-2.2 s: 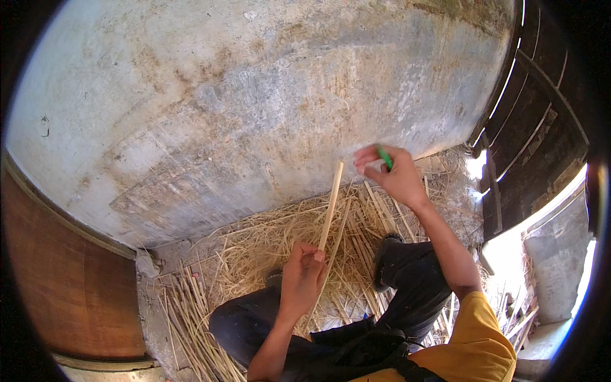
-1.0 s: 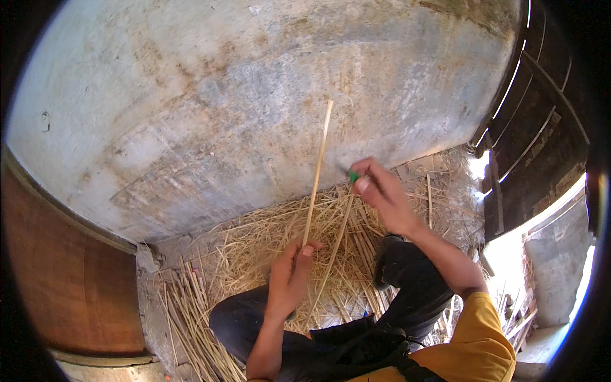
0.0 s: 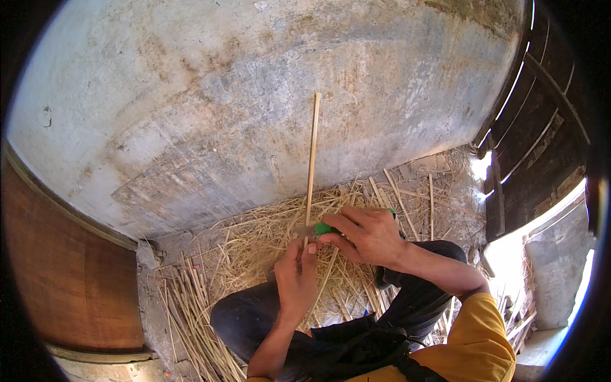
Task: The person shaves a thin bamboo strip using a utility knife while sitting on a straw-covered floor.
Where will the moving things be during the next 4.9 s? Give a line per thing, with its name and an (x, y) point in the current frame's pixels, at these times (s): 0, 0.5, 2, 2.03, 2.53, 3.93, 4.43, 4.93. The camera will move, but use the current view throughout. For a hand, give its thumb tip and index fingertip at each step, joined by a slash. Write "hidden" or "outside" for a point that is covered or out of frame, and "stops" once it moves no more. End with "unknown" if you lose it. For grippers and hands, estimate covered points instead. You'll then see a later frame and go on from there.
thin bamboo strip: (311, 172) (313, 173) (336, 192) (336, 192) (337, 204) (315, 202) stops
green utility knife: (327, 228) (326, 222) (371, 139) (371, 138) (375, 160) (332, 229) (329, 231) (333, 219)
left hand: (311, 247)/(315, 245) (310, 246)/(315, 246) (324, 249)/(324, 250) (324, 249)/(323, 250) (327, 249)/(332, 249) (312, 244)/(318, 242) (310, 246)/(317, 247) (311, 244)/(320, 247)
right hand: (325, 241)/(328, 221) (326, 234)/(329, 216) (368, 141)/(372, 136) (368, 142)/(373, 137) (350, 166)/(345, 160) (331, 240)/(328, 218) (326, 244)/(323, 218) (333, 228)/(329, 207)

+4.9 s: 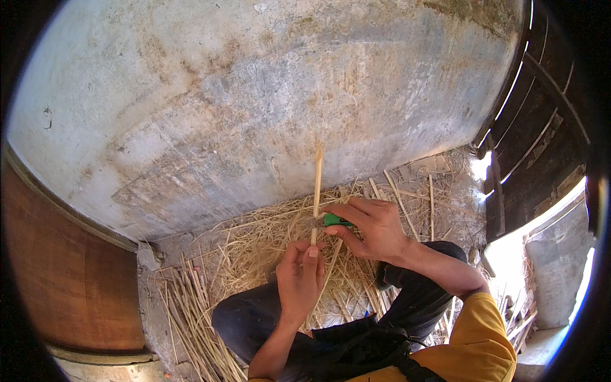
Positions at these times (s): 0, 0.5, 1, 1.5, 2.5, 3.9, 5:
thin bamboo strip: (316, 202) (329, 211) (319, 204) (313, 205) (335, 208) (338, 217) (319, 234)
green utility knife: (333, 221) (358, 172) (339, 214) (329, 230) (394, 152) (401, 151) (346, 205)
left hand: (312, 246)/(320, 248) (325, 249)/(327, 251) (317, 248)/(314, 245) (311, 250)/(309, 247) (327, 249)/(326, 249) (322, 249)/(335, 255) (319, 248)/(329, 240)
right hand: (333, 229)/(330, 209) (353, 179)/(355, 164) (337, 224)/(337, 206) (327, 242)/(326, 221) (387, 151)/(381, 148) (375, 165)/(371, 151) (345, 214)/(344, 196)

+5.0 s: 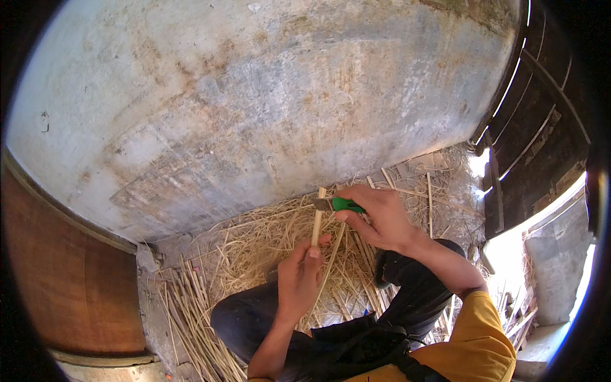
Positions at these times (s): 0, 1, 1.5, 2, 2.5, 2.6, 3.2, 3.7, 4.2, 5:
thin bamboo strip: (316, 233) (309, 229) (304, 228) (301, 231) (308, 234) (309, 231) (341, 237) (319, 232) (320, 235) (310, 233)
green utility knife: (342, 204) (339, 193) (331, 188) (399, 135) (332, 206) (336, 204) (386, 133) (352, 207) (342, 211) (350, 209)
left hand: (316, 248)/(325, 240) (309, 246)/(314, 235) (304, 245)/(305, 233) (305, 248)/(312, 233) (307, 244)/(311, 224) (309, 241)/(313, 223) (332, 254)/(330, 238) (319, 243)/(330, 236) (319, 246)/(326, 242) (314, 242)/(325, 242)
right hand: (341, 213)/(340, 195) (336, 204)/(337, 186) (329, 198)/(328, 180) (390, 140)/(389, 130) (326, 219)/(325, 197) (332, 216)/(330, 194) (380, 149)/(384, 136) (347, 216)/(349, 195) (337, 223)/(341, 201) (344, 219)/(348, 199)

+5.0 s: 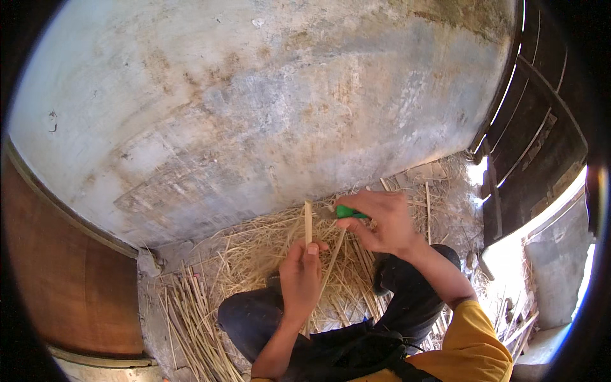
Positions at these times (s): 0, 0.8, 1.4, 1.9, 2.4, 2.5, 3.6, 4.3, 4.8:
thin bamboo strip: (308, 236) (315, 242) (325, 240) (321, 244) (316, 243) (316, 241) (327, 241) stops
green utility knife: (346, 212) (335, 223) (382, 168) (344, 221) (339, 215) (340, 212) (371, 202) (371, 196) (375, 195)
left hand: (312, 243)/(323, 245) (315, 248)/(326, 255) (334, 252)/(338, 258) (325, 250)/(329, 261) (323, 250)/(321, 260) (324, 248)/(322, 258) (327, 246)/(346, 252) (330, 244)/(340, 242) (333, 246)/(341, 240)
right hand: (340, 221)/(343, 203) (331, 234)/(334, 216) (372, 174)/(374, 165) (341, 234)/(343, 214) (337, 227)/(338, 208) (339, 221)/(341, 205) (338, 214)/(334, 205) stops

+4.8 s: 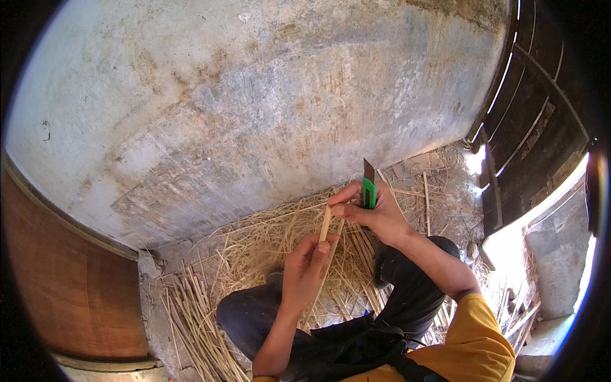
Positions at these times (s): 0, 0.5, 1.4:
green utility knife: (368, 188) (337, 212) (397, 137)
left hand: (327, 242)/(336, 236) (318, 242)/(321, 231) (329, 247)/(333, 239)
right hand: (335, 211)/(330, 202) (333, 224)/(332, 205) (383, 144)/(383, 142)

